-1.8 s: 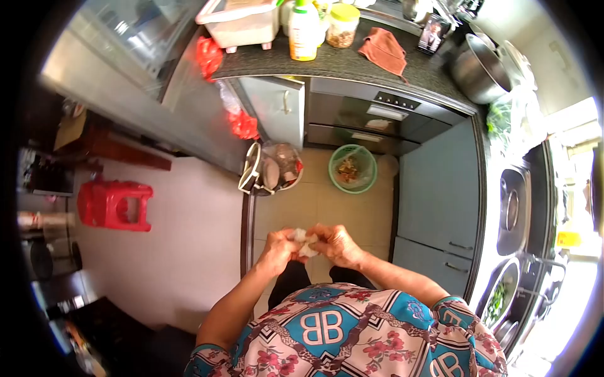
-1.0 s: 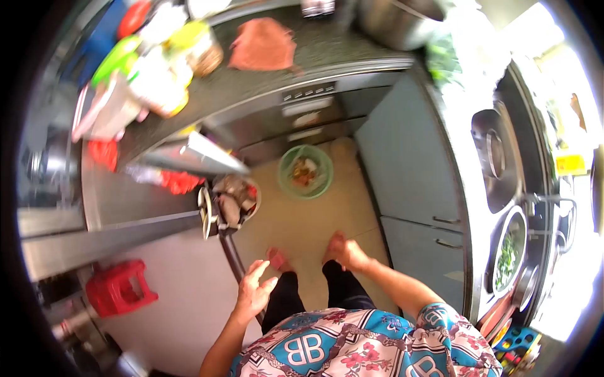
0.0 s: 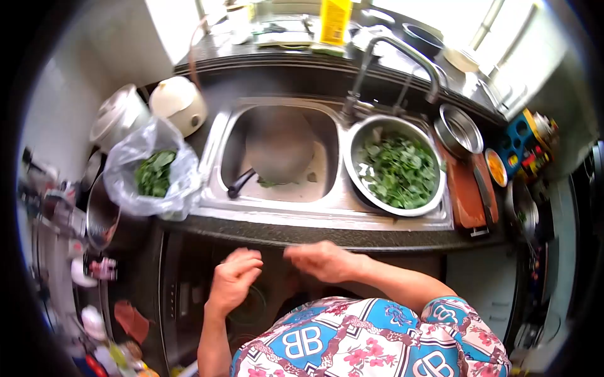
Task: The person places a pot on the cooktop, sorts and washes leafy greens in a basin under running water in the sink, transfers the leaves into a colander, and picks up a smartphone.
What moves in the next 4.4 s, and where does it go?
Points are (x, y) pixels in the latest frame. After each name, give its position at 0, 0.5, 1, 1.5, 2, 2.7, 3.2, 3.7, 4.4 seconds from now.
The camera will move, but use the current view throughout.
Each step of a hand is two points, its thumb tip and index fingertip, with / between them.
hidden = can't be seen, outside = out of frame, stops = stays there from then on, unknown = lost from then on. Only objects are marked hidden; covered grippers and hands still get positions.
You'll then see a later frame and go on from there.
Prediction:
steel saucepan with black handle: (279, 146) (279, 146) (281, 141) (283, 137) (292, 116) (382, 167) (508, 252) (552, 266) (575, 262)
left hand: (251, 262)/(250, 253) (250, 171)/(239, 169) (265, 173)/(258, 176) (269, 176)/(265, 173) (271, 174)/(267, 171) (321, 243)/(317, 232) (476, 312)/(468, 301) (541, 286)/(536, 283) (568, 266)/(567, 266)
right hand: (303, 267)/(290, 257) (374, 203)/(377, 212) (391, 174)/(387, 174) (380, 177)/(378, 179) (380, 186)/(379, 187) (402, 239)/(404, 234) (466, 302)/(464, 300) (477, 314)/(481, 308) (510, 307)/(510, 304)

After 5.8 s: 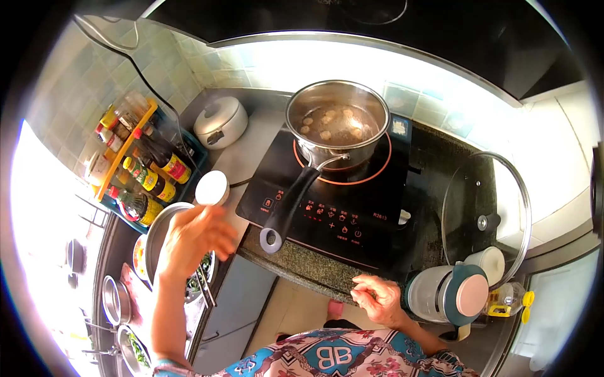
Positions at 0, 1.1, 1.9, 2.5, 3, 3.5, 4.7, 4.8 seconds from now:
left hand: (209, 208)/(224, 214) outside outside outside outside (140, 374)/(132, 367) (136, 371)/(127, 363) (140, 368)/(131, 359)
right hand: (352, 294)/(355, 279) outside outside/(141, 375) (141, 361)/(130, 350) (150, 369)/(142, 365) (121, 349)/(117, 345) (133, 358)/(132, 354) (129, 355)/(128, 352)

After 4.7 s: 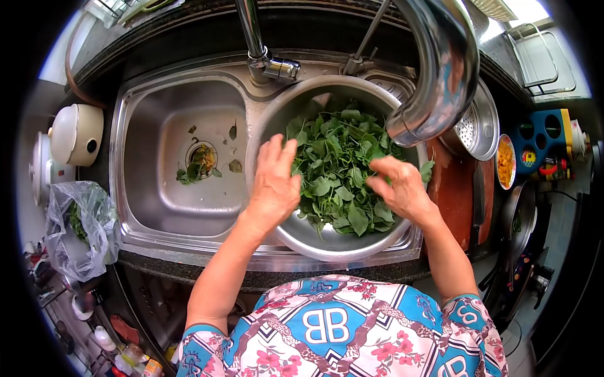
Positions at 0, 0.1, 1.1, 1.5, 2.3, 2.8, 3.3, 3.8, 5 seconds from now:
left hand: (293, 176)/(291, 138) (318, 182)/(323, 149) (332, 184)/(344, 157) (329, 184)/(335, 185) (310, 188)/(299, 161) (331, 195)/(329, 181) (265, 179)/(272, 179) (218, 184)/(227, 183) (295, 190)/(284, 158)
right hand: (373, 182)/(375, 169) (351, 151)/(353, 142) (367, 184)/(365, 177) (377, 175)/(369, 160) (384, 163)/(380, 152) (359, 181)/(351, 170) (375, 181)/(376, 144) (360, 190)/(349, 166) (386, 160)/(381, 136)

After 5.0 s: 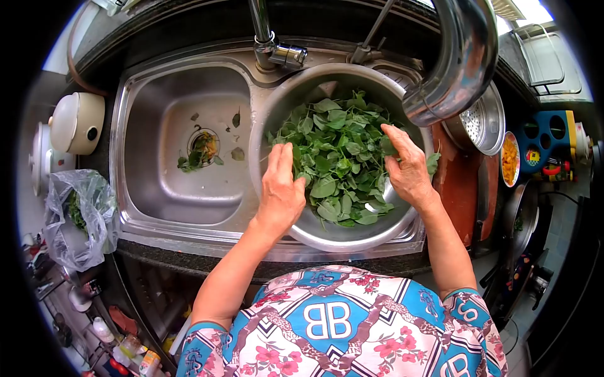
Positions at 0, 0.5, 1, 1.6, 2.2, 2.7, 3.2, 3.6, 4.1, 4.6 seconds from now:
small green leaf sprig: hidden hidden hidden hidden hidden hidden hidden (335, 181) (324, 193) (288, 202)
left hand: (300, 177)/(289, 144) (292, 165)/(291, 157) (282, 167)/(283, 164) (255, 167)/(254, 147) (247, 165)/(247, 146) (251, 184)/(252, 177) (269, 193)/(266, 186) (313, 201)/(310, 179) (312, 189)/(315, 182) (276, 195)/(279, 193)
right hand: (392, 149)/(388, 125) (355, 163)/(365, 116) (387, 184)/(372, 151) (399, 171)/(392, 140) (421, 159)/(423, 151) (276, 170)/(263, 164) (344, 162)/(343, 159) (345, 173)/(341, 173) (334, 196)/(324, 184) (301, 203)/(289, 186)

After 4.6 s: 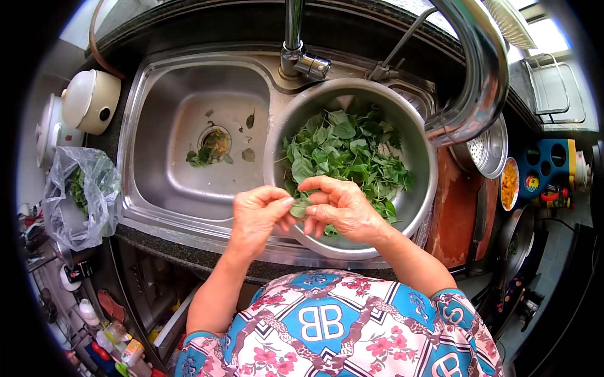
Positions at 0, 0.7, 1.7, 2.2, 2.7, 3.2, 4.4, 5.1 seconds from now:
pile of loose leafy greens: (345, 160) (352, 173) (352, 171) (352, 169) (346, 164) (335, 174) (350, 166) (348, 172)
left hand: (289, 198)/(292, 196) (203, 171)/(212, 171) (312, 190)/(316, 157) (324, 175)/(324, 156) (341, 180)/(343, 175) (228, 168)/(223, 152) (329, 201)/(333, 172) (309, 196)/(308, 172)
right hand: (313, 207)/(303, 190) (406, 144)/(401, 136) (390, 176)/(394, 169) (401, 155)/(400, 158) (373, 170)/(372, 171) (359, 136)/(362, 125) (391, 190)/(384, 173) (382, 139)/(382, 143)

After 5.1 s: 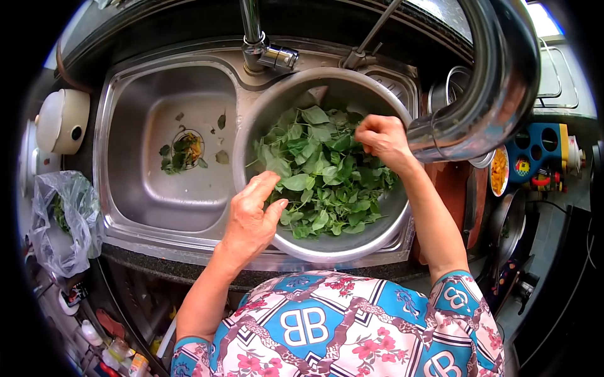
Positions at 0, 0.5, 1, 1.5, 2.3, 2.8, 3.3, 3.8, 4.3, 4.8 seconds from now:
pile of loose leafy greens: (325, 172) (317, 174) (317, 174) (296, 172) stops
clear plastic bag of greens: (65, 221) (65, 221) (65, 221) (65, 221) (65, 221) (65, 221) (75, 213) (63, 233) (62, 239) (70, 230)
left hand: (283, 203)/(279, 178) (233, 207)/(231, 185) (164, 238)/(156, 224) (148, 260)/(142, 249) (130, 280)/(121, 271) (63, 252)/(55, 244) (78, 215)/(72, 202) (55, 229)/(46, 214) (63, 235)/(56, 225) (90, 218)/(88, 202)
right hand: (360, 133)/(360, 137) (337, 127)/(333, 106) (327, 202)/(322, 200) (358, 195)/(352, 197) (262, 180)/(268, 183) (175, 182)/(177, 177) (112, 230)/(91, 227) (97, 239)/(93, 240) (89, 246)/(82, 247) (103, 248)/(95, 249)

